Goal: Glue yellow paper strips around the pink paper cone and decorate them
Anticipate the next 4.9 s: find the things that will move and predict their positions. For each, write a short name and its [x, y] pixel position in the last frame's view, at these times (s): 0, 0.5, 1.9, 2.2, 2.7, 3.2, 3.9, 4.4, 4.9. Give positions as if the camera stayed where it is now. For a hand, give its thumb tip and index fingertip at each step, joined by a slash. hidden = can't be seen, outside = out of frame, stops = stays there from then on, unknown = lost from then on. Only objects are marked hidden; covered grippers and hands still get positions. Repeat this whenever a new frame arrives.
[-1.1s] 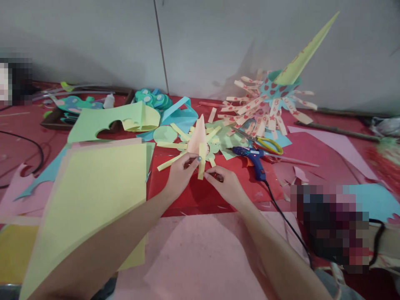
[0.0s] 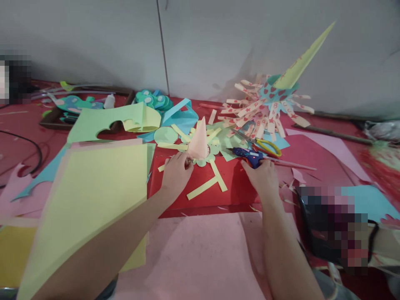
blue hot glue gun: [251, 157] [249, 155] [231, 158] [231, 158] [234, 158] [245, 151] [250, 155] stops
yellow paper strip: [202, 188] [202, 188] [202, 188] [202, 188] [202, 188] [202, 188] [202, 188] [202, 188] [207, 179]
left hand: [189, 163]/[191, 164] [190, 163]/[192, 164] [193, 164]/[192, 163] [192, 164]/[192, 163] [192, 162]/[191, 163] [191, 161]/[191, 163] [199, 171]/[197, 174] [200, 205]/[198, 191] [194, 187]/[197, 188]
right hand: [243, 162]/[255, 162] [240, 160]/[252, 159] [231, 168]/[237, 163] [231, 168]/[238, 163] [224, 166]/[239, 163] [243, 155]/[247, 160] [256, 155]/[257, 157] [220, 161]/[216, 169] [235, 153]/[228, 161]

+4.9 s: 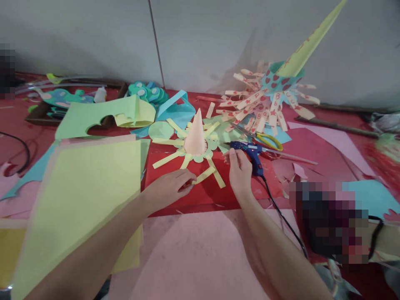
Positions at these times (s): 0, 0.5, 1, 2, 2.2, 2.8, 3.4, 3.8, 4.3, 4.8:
yellow paper strip: [203, 176] [195, 159] [203, 163] [203, 170] stops
left hand: [190, 184]/[193, 185] [185, 168]/[184, 168] [195, 178]/[193, 176] [199, 186]/[200, 185] [194, 177]/[195, 172] [197, 182]/[198, 166] stops
right hand: [233, 149]/[225, 157] [222, 154]/[213, 161] [208, 164]/[210, 163] [208, 163]/[209, 163] [206, 162]/[208, 164] [205, 163]/[205, 163] [204, 163]/[204, 165] [208, 161]/[204, 159] [206, 162]/[202, 160] [206, 163]/[201, 160]

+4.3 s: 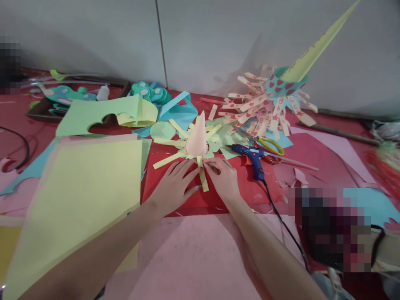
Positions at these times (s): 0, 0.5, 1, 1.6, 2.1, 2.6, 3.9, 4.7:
left hand: [197, 184]/[199, 169] [198, 184]/[200, 169] [198, 184]/[200, 169] [199, 185]/[201, 169] [199, 186]/[202, 173] [202, 191]/[202, 179] [197, 193]/[207, 194] [197, 194]/[201, 196]
right hand: [208, 164]/[203, 162] [207, 165]/[202, 162] [207, 166]/[202, 162] [206, 166]/[201, 161] [206, 167]/[200, 162] [206, 167]/[200, 161] [208, 166]/[202, 162] [202, 170]/[198, 162]

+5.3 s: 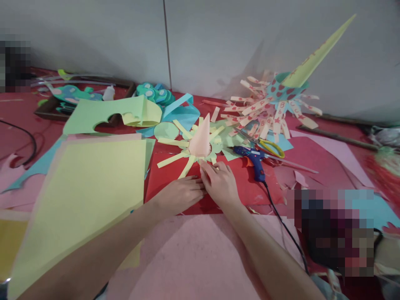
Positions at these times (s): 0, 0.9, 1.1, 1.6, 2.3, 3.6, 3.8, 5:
left hand: [200, 194]/[203, 195] [200, 193]/[206, 195] [200, 193]/[207, 194] [200, 194]/[205, 196] [205, 193]/[209, 192] [202, 185]/[204, 168] stops
right hand: [203, 170]/[200, 162] [214, 170]/[204, 162] [216, 168]/[206, 158] [209, 170]/[202, 160] [215, 169]/[207, 160] [213, 170]/[206, 160] [213, 170]/[207, 160] [255, 156]/[247, 189]

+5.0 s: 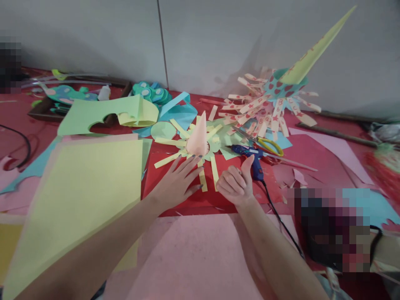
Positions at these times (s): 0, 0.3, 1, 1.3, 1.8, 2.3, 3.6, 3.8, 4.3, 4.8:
left hand: [199, 183]/[203, 169] [198, 182]/[204, 168] [198, 181]/[204, 168] [197, 171]/[206, 162] [201, 110]/[201, 103] [201, 117]/[201, 119] [200, 119]/[204, 120] [200, 120]/[203, 123] [200, 120]/[203, 123] [199, 118]/[203, 120]
right hand: [252, 156]/[244, 188] [246, 158]/[247, 193] [236, 170]/[243, 189] [256, 158]/[253, 177] [255, 150]/[256, 170] [243, 154]/[243, 170] [259, 148]/[252, 161] [274, 148]/[266, 162] [246, 166]/[250, 168] [252, 160]/[255, 162]

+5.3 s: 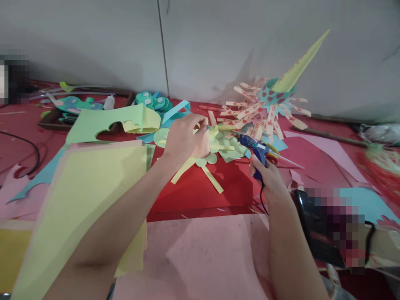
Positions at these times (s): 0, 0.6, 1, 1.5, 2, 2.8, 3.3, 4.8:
blue hot glue gun: [257, 149] [244, 151] [244, 149] [237, 154] [232, 157] [229, 158] stops
left hand: [203, 126]/[206, 127] [197, 115]/[199, 113] [189, 159]/[184, 159] [185, 165]/[185, 160] [184, 161]/[183, 159] [181, 158]/[182, 154] [175, 155]/[179, 149] [190, 165]/[195, 163]
right hand: [251, 155]/[253, 167] [242, 156]/[242, 167] [239, 153]/[239, 161] [230, 158]/[235, 167] [230, 160]/[233, 170] [228, 161]/[233, 173] [228, 162]/[231, 171] [219, 171]/[233, 165]

